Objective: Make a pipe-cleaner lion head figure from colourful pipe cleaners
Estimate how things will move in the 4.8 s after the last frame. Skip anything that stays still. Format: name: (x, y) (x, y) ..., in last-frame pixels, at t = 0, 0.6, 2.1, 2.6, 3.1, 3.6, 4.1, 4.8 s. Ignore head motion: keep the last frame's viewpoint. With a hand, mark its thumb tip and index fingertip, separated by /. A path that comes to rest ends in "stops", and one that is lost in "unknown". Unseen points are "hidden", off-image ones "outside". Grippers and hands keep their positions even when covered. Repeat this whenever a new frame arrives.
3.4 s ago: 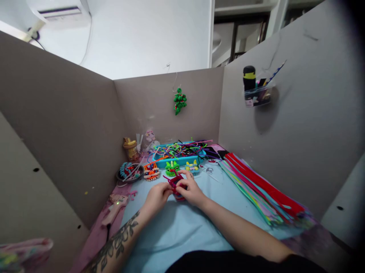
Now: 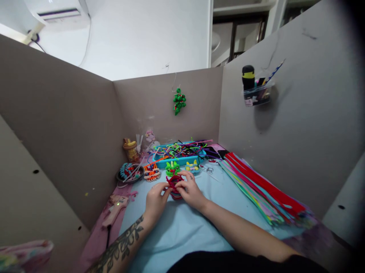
left hand: (171, 189)/(171, 186) (174, 191)/(175, 190) (173, 188)/(173, 194) (173, 188)/(172, 196) (175, 190)/(172, 191) (173, 191)/(176, 193) (171, 191)/(175, 195) (171, 189)/(174, 190)
right hand: (179, 187)/(175, 189) (178, 188)/(175, 190) (181, 194)/(178, 196) (178, 199)/(172, 199) (178, 190)/(177, 191) (180, 189)/(178, 191) (181, 189)/(180, 192) (181, 189)/(179, 187)

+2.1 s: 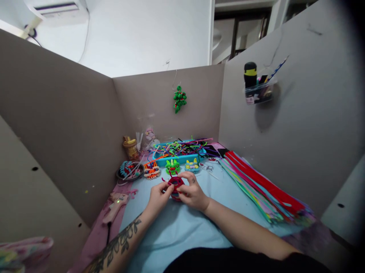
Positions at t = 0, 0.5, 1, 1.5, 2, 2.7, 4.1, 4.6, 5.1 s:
right hand: (181, 192)/(178, 194) (178, 196)/(173, 196) (179, 188)/(177, 189) (180, 187)/(178, 189) (181, 187)/(181, 190) (181, 187)/(180, 185) (180, 188)/(176, 184) (180, 189)/(178, 190) (179, 188)/(174, 182)

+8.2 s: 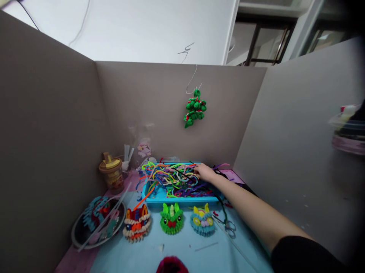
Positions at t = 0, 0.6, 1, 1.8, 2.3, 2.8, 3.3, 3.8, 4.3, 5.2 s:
dark red woven pipe-cleaner lion head: (172, 266) (172, 266) (165, 262) outside outside outside outside outside outside (179, 272)
single red pipe cleaner: hidden (210, 135) (206, 157) outside hidden outside outside outside outside outside
right hand: (195, 174)/(194, 174) (228, 132)/(226, 134) (222, 144)/(227, 147) outside outside outside outside outside outside outside

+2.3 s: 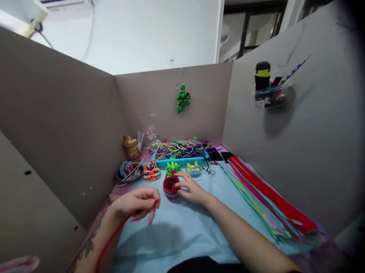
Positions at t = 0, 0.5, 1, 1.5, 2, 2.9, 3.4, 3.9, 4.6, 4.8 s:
single red pipe cleaner: (114, 236) (148, 239) (154, 241) (155, 240) (155, 237) (157, 227) (164, 233) (160, 232) (150, 240) (150, 240)
left hand: (158, 200)/(158, 205) (168, 188)/(170, 186) (171, 191)/(173, 189) (171, 190)/(172, 190) (171, 190)/(171, 191) (171, 187)/(169, 190) (171, 188)/(170, 190) (173, 188)/(173, 191) stops

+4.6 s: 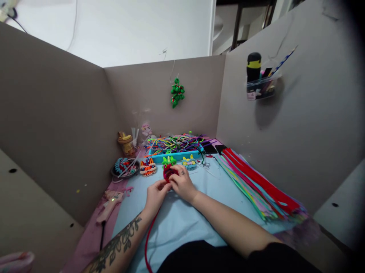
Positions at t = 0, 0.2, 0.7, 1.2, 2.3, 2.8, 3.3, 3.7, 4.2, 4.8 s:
left hand: (171, 184)/(170, 183) (171, 183)/(171, 184) (169, 184)/(170, 187) (169, 184)/(169, 188) (169, 186)/(169, 189) (169, 184)/(169, 188) (169, 185)/(169, 190) (169, 186)/(169, 191) (169, 188)/(169, 194) (170, 185)/(169, 189)
right hand: (171, 180)/(169, 181) (170, 181)/(168, 182) (171, 182)/(167, 181) (171, 185)/(164, 181) (171, 186)/(162, 183) (172, 186)/(167, 183) (170, 183)/(168, 183) (171, 184)/(170, 185) (171, 187)/(169, 188) (172, 184)/(170, 183)

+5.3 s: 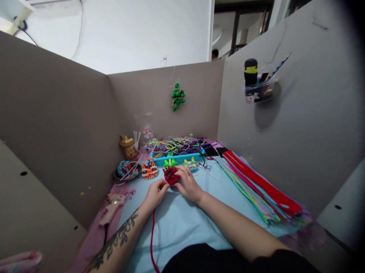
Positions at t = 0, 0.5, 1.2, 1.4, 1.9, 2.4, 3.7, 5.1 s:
single red pipe cleaner: (153, 230) (153, 230) (151, 229) (153, 229) (153, 229) (152, 230) (148, 232) (139, 225)
right hand: (177, 183)/(173, 175) (177, 179)/(174, 180) (176, 182)/(176, 184) (177, 182)/(177, 183) (175, 185)/(174, 185) (175, 184)/(175, 185) (173, 184)/(172, 185) (172, 188)/(169, 189)

